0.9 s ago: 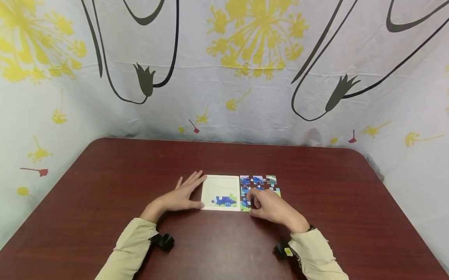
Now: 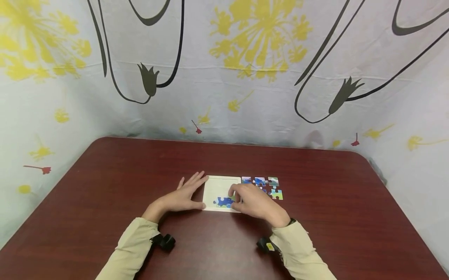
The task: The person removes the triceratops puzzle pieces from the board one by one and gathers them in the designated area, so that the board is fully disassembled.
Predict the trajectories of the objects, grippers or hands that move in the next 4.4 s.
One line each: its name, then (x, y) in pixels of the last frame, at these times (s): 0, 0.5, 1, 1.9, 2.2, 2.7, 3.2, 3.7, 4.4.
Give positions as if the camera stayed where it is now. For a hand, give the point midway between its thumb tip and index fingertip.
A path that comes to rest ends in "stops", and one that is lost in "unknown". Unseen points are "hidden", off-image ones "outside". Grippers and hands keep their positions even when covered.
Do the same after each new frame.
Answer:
mostly blue edge puzzle piece: (222, 202) (223, 202) (222, 201) (222, 200) (243, 198) (264, 206) (264, 208) (263, 207) hidden
right hand: (234, 202) (231, 203) (230, 202) (233, 198) (253, 196) (275, 206) (273, 209) (273, 207) (259, 203)

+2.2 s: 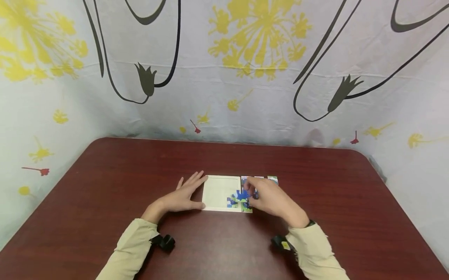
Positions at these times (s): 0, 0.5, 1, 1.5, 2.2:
mostly blue edge puzzle piece: (242, 198) (263, 205) (263, 208) (262, 207) hidden
right hand: (252, 196) (274, 205) (273, 208) (272, 206) (258, 202)

